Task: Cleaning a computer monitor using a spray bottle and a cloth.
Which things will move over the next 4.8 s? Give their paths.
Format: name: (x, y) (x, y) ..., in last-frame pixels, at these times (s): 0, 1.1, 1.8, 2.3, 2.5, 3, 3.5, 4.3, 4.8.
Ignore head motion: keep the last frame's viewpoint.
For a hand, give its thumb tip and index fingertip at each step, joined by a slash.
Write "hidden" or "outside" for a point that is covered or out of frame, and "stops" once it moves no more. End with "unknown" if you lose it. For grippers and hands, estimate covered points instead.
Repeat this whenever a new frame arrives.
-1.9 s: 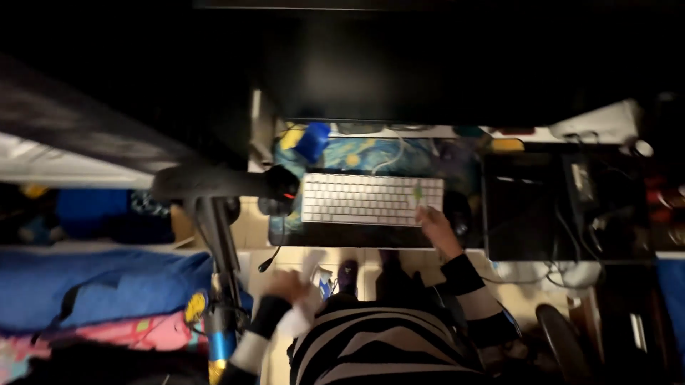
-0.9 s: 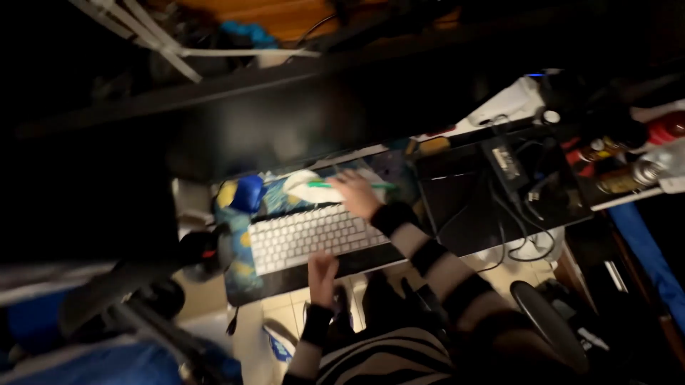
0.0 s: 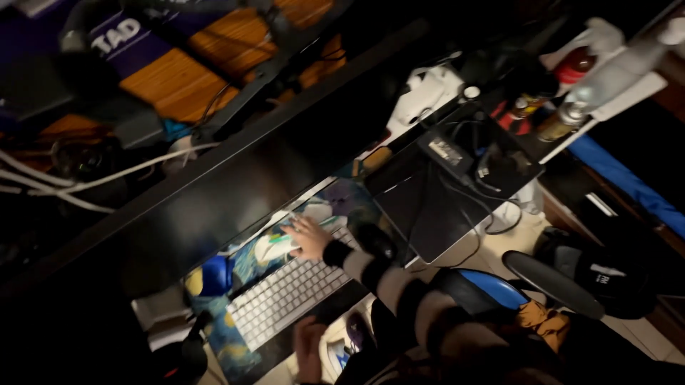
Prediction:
white cloth: (274, 246) (289, 234) (289, 234) (289, 234) (289, 234) (289, 234) (289, 234) (289, 234) hidden
green toothbrush: (305, 235) (282, 227) stops
purple phone stand: (342, 197) (342, 197) (342, 197) (331, 195) (329, 185) (335, 266) (325, 294) (312, 290) outside
bundle of teal circuit boards: hidden hidden hidden hidden hidden hidden hidden (314, 181) (212, 330)
left hand: (317, 327)/(311, 318) (260, 322)/(242, 334) (256, 320)/(235, 334) (271, 318)/(251, 317) (287, 302)/(282, 308) (341, 275)/(330, 264) (331, 292)/(327, 285) (317, 290)/(314, 277) outside
right hand: (296, 252)/(286, 226) (352, 264)/(358, 243) (368, 249)/(376, 222) (331, 185)/(330, 179) (334, 173)/(333, 167) (341, 245)/(339, 246) (326, 160)/(334, 149) (320, 187)/(315, 168) (217, 336)/(191, 314)

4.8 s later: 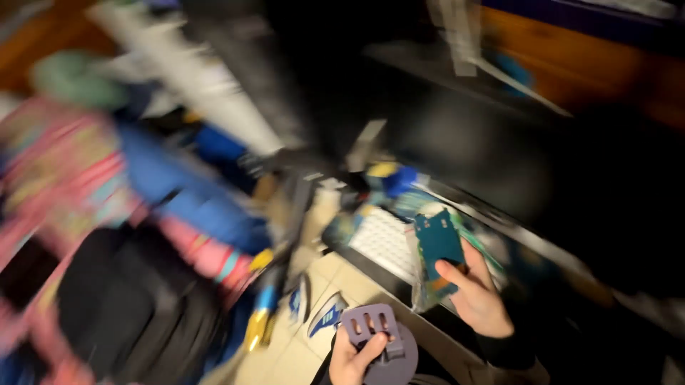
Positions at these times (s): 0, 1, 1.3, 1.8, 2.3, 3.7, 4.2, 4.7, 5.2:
purple phone stand: (380, 342) outside outside outside outside outside outside outside outside
bundle of teal circuit boards: (437, 255) outside outside outside outside outside outside outside outside
left hand: (382, 338)/(384, 327) outside outside outside outside outside outside outside outside
right hand: (440, 263)/(437, 231) outside outside outside outside outside outside outside outside

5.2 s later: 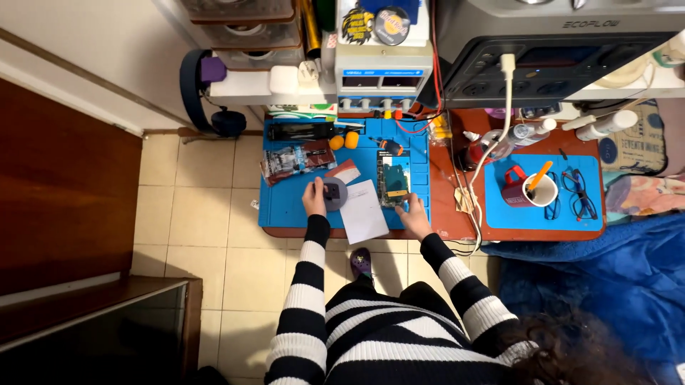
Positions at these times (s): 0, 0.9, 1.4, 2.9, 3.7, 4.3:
bundle of teal circuit boards: (394, 181) (396, 190) (416, 182) stops
small white spray bottle: hidden hidden hidden hidden (610, 15) (603, 33)
left hand: (316, 176)/(322, 188) (308, 193)/(300, 191) (361, 234)/(347, 219) (518, 235)/(515, 245) (627, 285)/(619, 290) (673, 283)/(661, 286)
right hand: (396, 208)/(405, 197) (400, 216)/(410, 202) (422, 247)/(426, 230) (571, 232)/(558, 237) (657, 46)/(660, 37) (592, 50)/(592, 27)

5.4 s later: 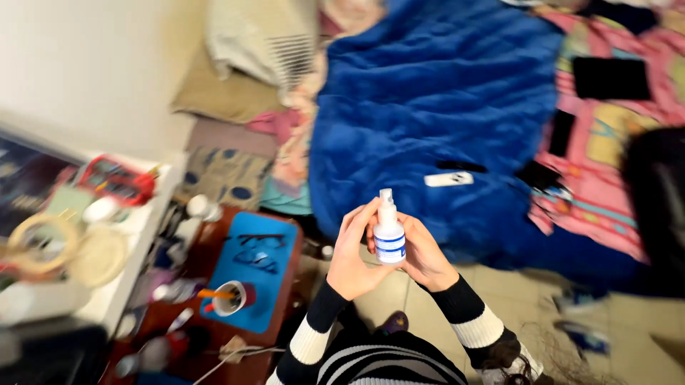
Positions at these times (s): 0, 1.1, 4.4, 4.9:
small white spray bottle: (389, 230) outside hidden outside
left hand: (398, 261)/(377, 200) outside unknown
right hand: (408, 219)/(373, 222) outside unknown

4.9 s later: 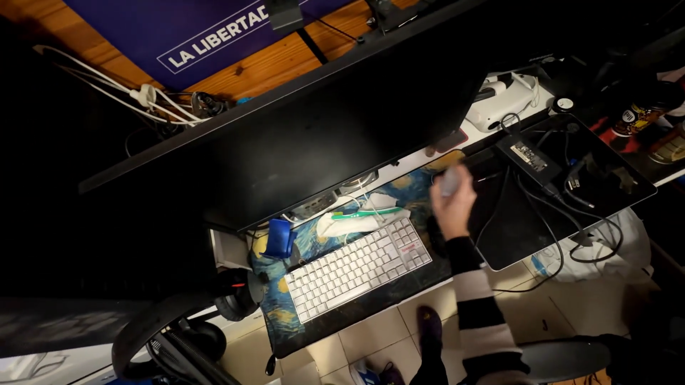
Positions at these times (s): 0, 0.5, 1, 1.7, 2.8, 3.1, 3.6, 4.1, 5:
small white spray bottle: (449, 181) (329, 239) (295, 215) (360, 262) (356, 250) (380, 243) (421, 252) (445, 189) (413, 168)
microphone on boom arm: (182, 361) (182, 361) (182, 361) outside (203, 382) (206, 372) (225, 368) (214, 355) (214, 355)
left hand: (264, 221)/(275, 211) (320, 343)/(317, 328) outside (297, 372)/(258, 373) (215, 369)/(207, 363) (219, 380)/(203, 373) (242, 380)/(219, 380) (319, 349)/(291, 332) (357, 223)/(346, 217)
right hand: (434, 179)/(451, 163) (317, 241)/(311, 227) (265, 219)/(260, 205) (331, 291)/(340, 256) (322, 288)/(321, 255) (346, 279)/(346, 251) (405, 265)/(401, 251) (437, 187)/(436, 176) (404, 164)/(404, 158)

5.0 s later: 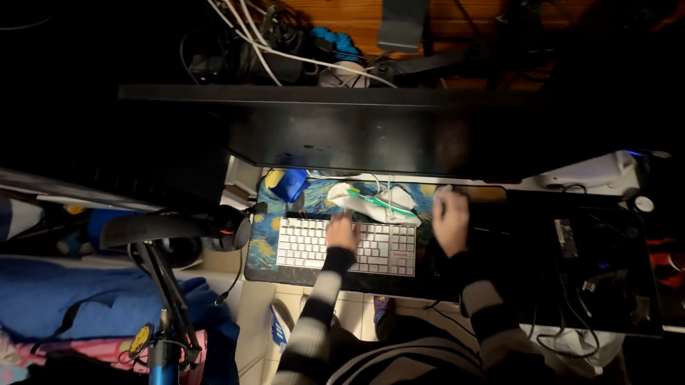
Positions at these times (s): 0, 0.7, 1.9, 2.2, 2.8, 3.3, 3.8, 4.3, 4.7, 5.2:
white cloth: (371, 203) (364, 202) (513, 352) (596, 201) (603, 131) (329, 114) (228, 117) (528, 120) (561, 132) (236, 114)
green toothbrush: (380, 203) (392, 207) (351, 232) hidden hidden hidden hidden hidden hidden hidden
left hand: (358, 224)/(351, 212) (349, 205)/(345, 201) (322, 229)/(308, 194) (151, 105)/(119, 100) (137, 91)/(172, 97) (146, 87)/(176, 78) (153, 100)/(191, 89) (148, 95)/(179, 86) (146, 96)/(176, 85) (126, 108)/(180, 80)
right hand: (434, 200)/(438, 194) (391, 223)/(388, 210) (542, 319)/(520, 306) outside/(671, 164) (523, 113)/(541, 106) (253, 108)/(248, 84) (151, 113)/(137, 90) (451, 106)/(460, 99) (567, 130)/(569, 111) (168, 118)/(155, 102)

